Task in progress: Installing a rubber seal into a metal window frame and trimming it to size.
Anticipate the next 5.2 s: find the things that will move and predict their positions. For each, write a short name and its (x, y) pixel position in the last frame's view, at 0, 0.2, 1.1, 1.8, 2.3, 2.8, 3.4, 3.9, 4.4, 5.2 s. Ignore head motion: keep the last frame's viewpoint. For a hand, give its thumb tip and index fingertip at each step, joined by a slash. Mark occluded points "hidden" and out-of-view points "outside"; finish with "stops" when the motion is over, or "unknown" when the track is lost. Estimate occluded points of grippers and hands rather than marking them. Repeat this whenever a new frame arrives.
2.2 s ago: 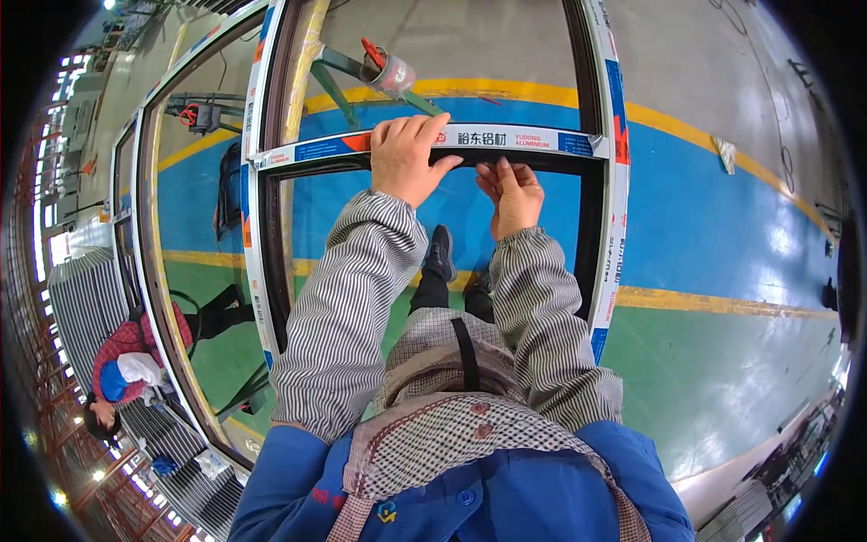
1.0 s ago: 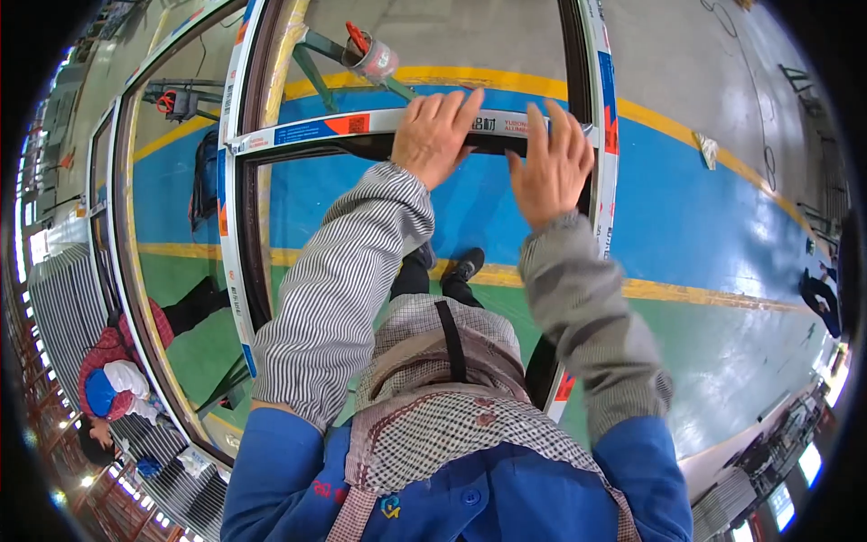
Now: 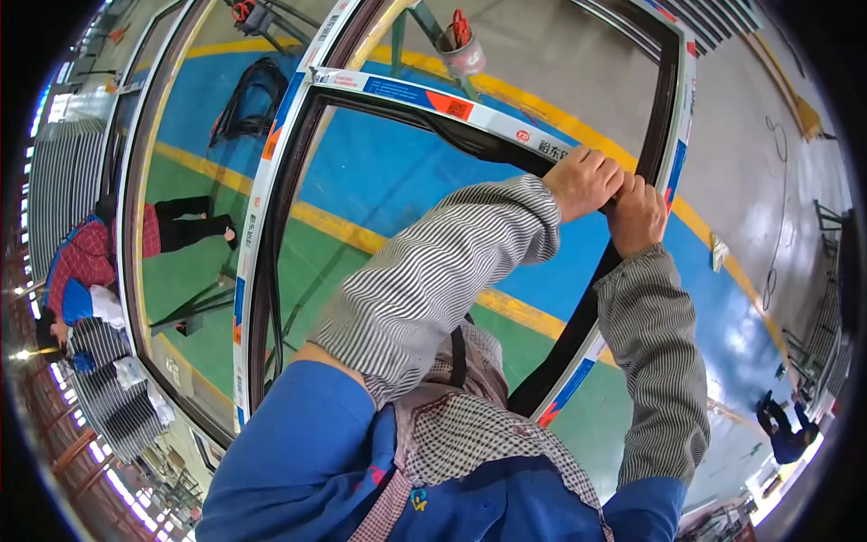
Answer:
red double-ended seal roller: (459, 28) (459, 28) (460, 30) hidden hidden hidden (319, 416) (353, 297) (309, 233) (298, 239)
black rubber seal strip: (508, 153) (508, 152) (370, 249) (370, 249) (370, 249) (370, 249) (370, 249) (370, 249) (318, 251) (299, 257)
left hand: (605, 183)/(609, 172) (606, 183)/(615, 172) (445, 0)/outside (295, 263)/(278, 247) (319, 415)/(314, 416) (293, 374)/(292, 372) (306, 439)/(293, 431) (304, 381)/(296, 353) (270, 299)/(232, 267) (256, 288)/(234, 266)
right hand: (611, 192)/(622, 184) (625, 193)/(631, 188) (604, 141)/(619, 129) outside (297, 163)/(294, 140) (237, 277)/(244, 263) (228, 311)/(221, 297) (315, 308)/(310, 308) (273, 266)/(283, 263) (265, 267)/(270, 263)

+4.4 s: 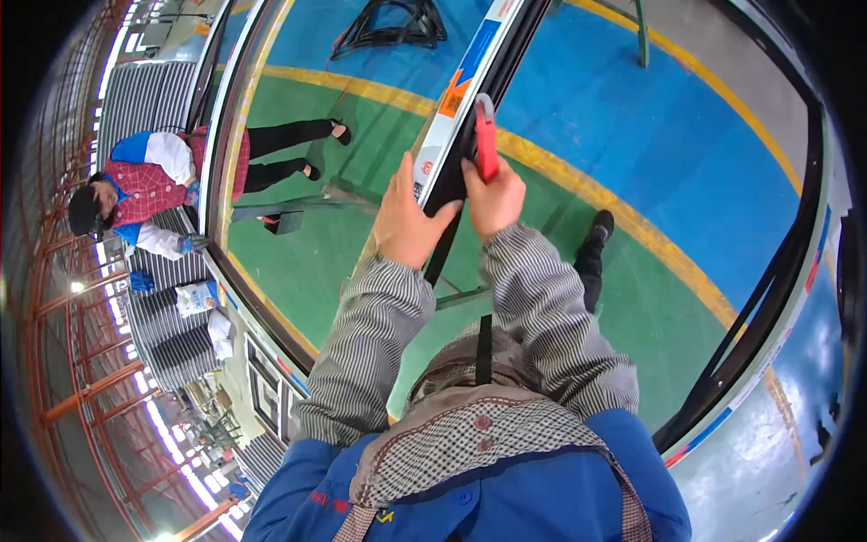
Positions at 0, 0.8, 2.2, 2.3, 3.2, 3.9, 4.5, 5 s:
red double-ended seal roller: (486, 152) (477, 151) (465, 175) (459, 217) (465, 131) (497, 71) (493, 105) (506, 79)
black rubber seal strip: (451, 196) (429, 199) (348, 167) (344, 172) (356, 139) (363, 123) (397, 185) (408, 177)
left hand: (454, 205)/(405, 154) (433, 189)/(405, 156) (469, 88)/(451, 38) (469, 88)/(451, 39) (473, 63)/(449, 35) (468, 62)/(446, 37) (460, 29)/(471, 36) (469, 41)/(469, 38)
right hand: (467, 164)/(478, 164) (451, 164)/(457, 162) (464, 179)/(460, 187) (459, 190)/(458, 194) (466, 132)/(467, 142) (494, 67)/(486, 82) (487, 112)/(494, 124) (507, 65)/(510, 80)

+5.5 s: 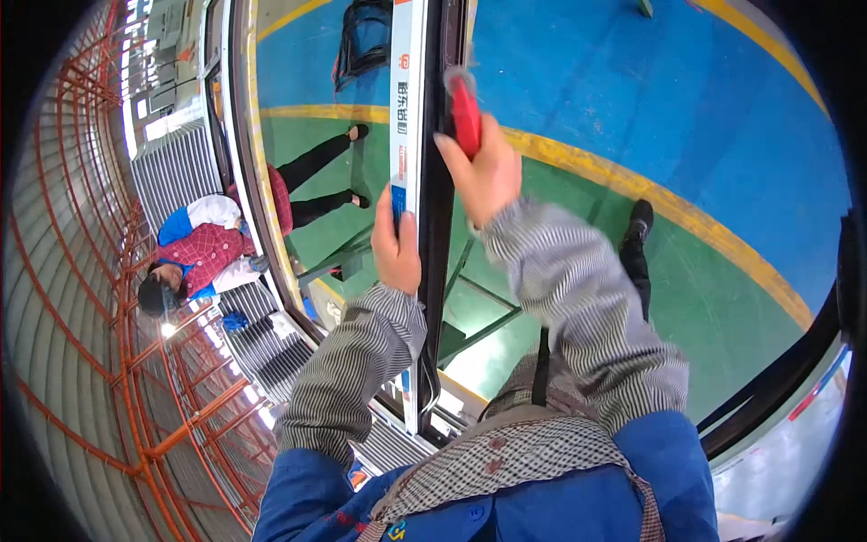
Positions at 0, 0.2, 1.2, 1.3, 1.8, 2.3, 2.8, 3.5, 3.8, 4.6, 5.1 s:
red double-ended seal roller: (466, 125) (445, 116) (454, 247) (449, 134) (452, 272) (452, 336) (453, 279) (474, 223) (482, 96) (594, 160) (578, 167)
black rubber seal strip: (435, 196) (436, 190) (423, 192) (426, 191) (425, 264) (419, 291) (433, 294) (706, 125) (710, 143) (708, 166) (704, 176)
left hand: (403, 213)/(389, 186) (428, 186)/(386, 153) (415, 174)/(380, 145) (418, 184)/(383, 154) (393, 224)/(396, 195) (369, 246)/(385, 209) (369, 259)/(390, 222) (421, 248)/(400, 209) (423, 191)/(396, 156) (424, 205)/(393, 171) (426, 211)/(397, 176)
right hand: (447, 158)/(466, 141) (431, 136)/(452, 118) (451, 247)/(458, 243) (445, 134)/(452, 138) (449, 269)/(454, 262) (451, 350)/(460, 345) (444, 292)/(455, 292) (464, 228)/(464, 229) (468, 101)/(475, 113) (573, 141)/(571, 152) (576, 136)/(566, 147)

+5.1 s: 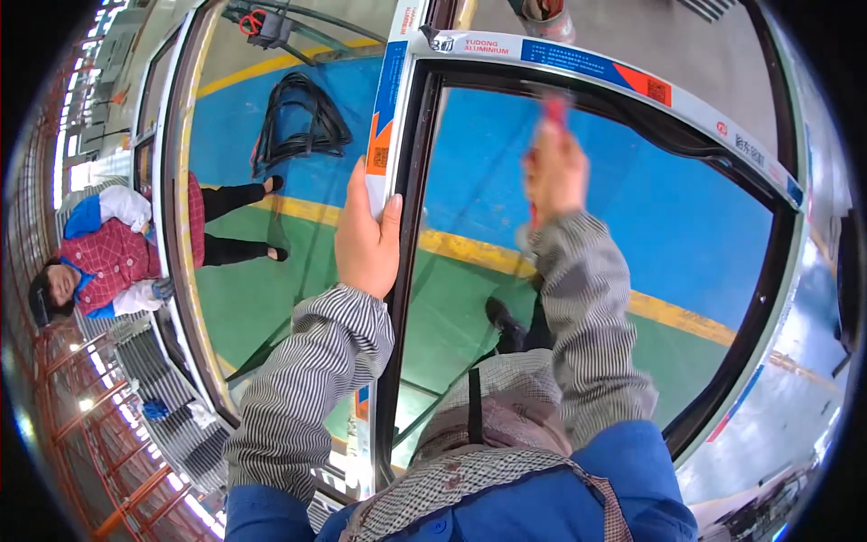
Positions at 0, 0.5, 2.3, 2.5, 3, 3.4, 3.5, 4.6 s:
red double-ended seal roller: (549, 149) (480, 145) (673, 175) (677, 189) (651, 175) (635, 158) (629, 156) (566, 164)
black rubber seal strip: (664, 134) (662, 143) (667, 140) (673, 145) (676, 144) (680, 142) (680, 144) (653, 142)
left hand: (396, 194)/(363, 157) (400, 202)/(367, 166) (640, 130)/(673, 84) (645, 126)/(679, 91) (662, 124)/(660, 87) (661, 115)/(660, 80) (655, 117)/(672, 85) (650, 88)/(632, 83)
right hand: (548, 119)/(535, 133) (469, 106)/(469, 134) (680, 142)/(680, 147) (682, 163)/(680, 160) (669, 157)/(650, 161) (652, 150)/(633, 149) (648, 150)/(633, 151) (568, 147)/(554, 161)

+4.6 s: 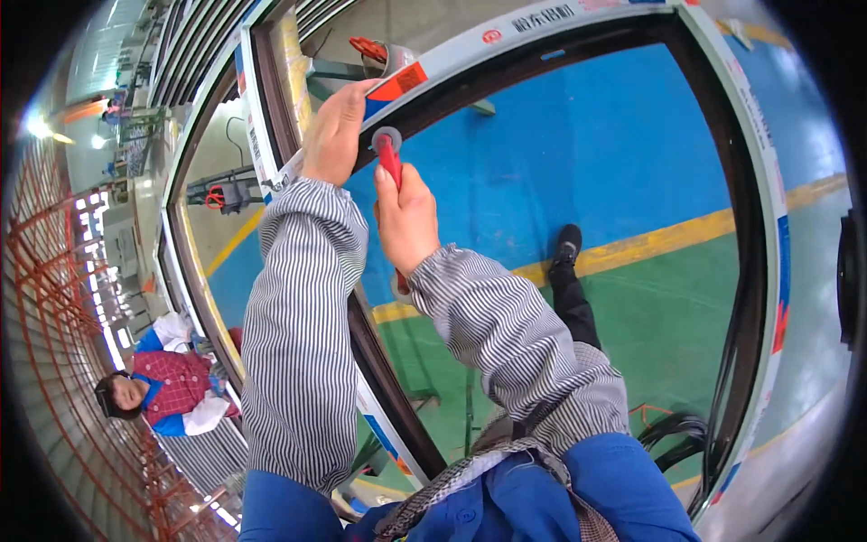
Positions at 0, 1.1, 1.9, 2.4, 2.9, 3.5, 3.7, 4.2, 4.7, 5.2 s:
red double-ended seal roller: (393, 183) (393, 188) (567, 87) (479, 169) (683, 390) (720, 374) (736, 370) (733, 375) (738, 375) (747, 386)
black rubber seal strip: (440, 103) (443, 92) (460, 85) (506, 62) (739, 316) (727, 408) (725, 415) (736, 407) stops
left hand: (354, 89)/(377, 85) (350, 87)/(367, 81) (353, 89)/(365, 86) (355, 91)/(361, 80) (675, 405)/(676, 400) (727, 392)/(717, 383) (739, 382)/(728, 379) (738, 394)/(734, 380) (740, 397)/(740, 383) (739, 400)/(738, 389)
right hand: (380, 171)/(386, 187) (379, 157)/(381, 173) (590, 25)/(574, 46) (473, 126)/(472, 148) (714, 399)/(721, 379) (728, 434)/(764, 406) (729, 417)/(767, 392) (742, 407)/(765, 387) (739, 416)/(765, 398) (742, 399)/(772, 387)

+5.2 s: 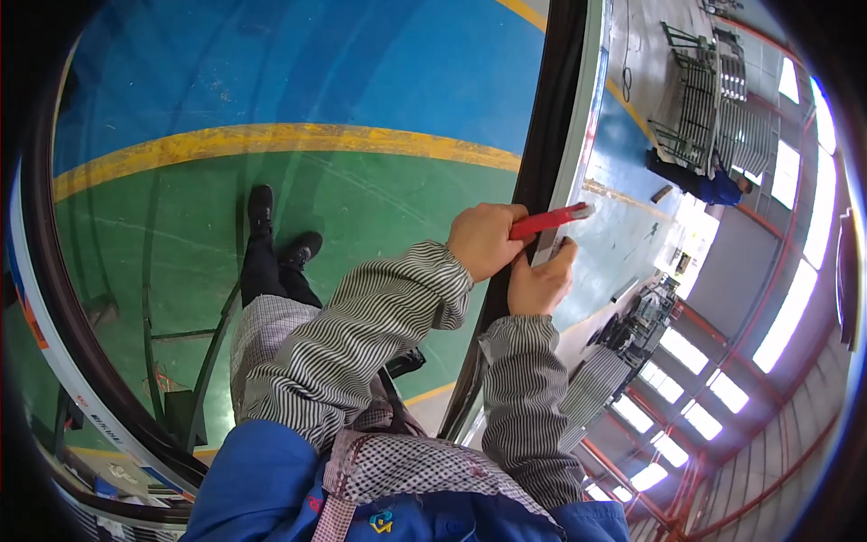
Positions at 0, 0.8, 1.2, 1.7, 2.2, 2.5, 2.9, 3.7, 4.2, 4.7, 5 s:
red double-ended seal roller: (536, 224) (553, 105) (556, 103) (556, 99) (562, 97) (552, 96) (557, 96) (494, 263) (530, 129) (552, 26) (540, 89)
black rubber seal strip: (515, 257) (546, 167) (547, 165) (547, 154) (553, 154) (545, 151) (545, 160) (529, 233) (547, 172) (562, 117) (561, 108)
left hand: (528, 238)/(522, 228) (559, 128)/(544, 117) (554, 125)/(541, 116) (555, 122)/(548, 109) (560, 129)/(543, 108) (550, 131)/(543, 111) (551, 127)/(539, 112) (497, 268)/(483, 262) (532, 142)/(519, 154) (549, 51)/(533, 58) (538, 77)/(525, 85)
right hand: (523, 247)/(562, 237) (557, 161)/(582, 158) (554, 164)/(578, 164) (544, 142)/(584, 145) (545, 144)/(585, 145) (542, 149)/(587, 147) (544, 147)/(583, 145) (591, 141)/(574, 136) (603, 145)/(570, 140) (601, 153)/(574, 145) (597, 155)/(577, 151)

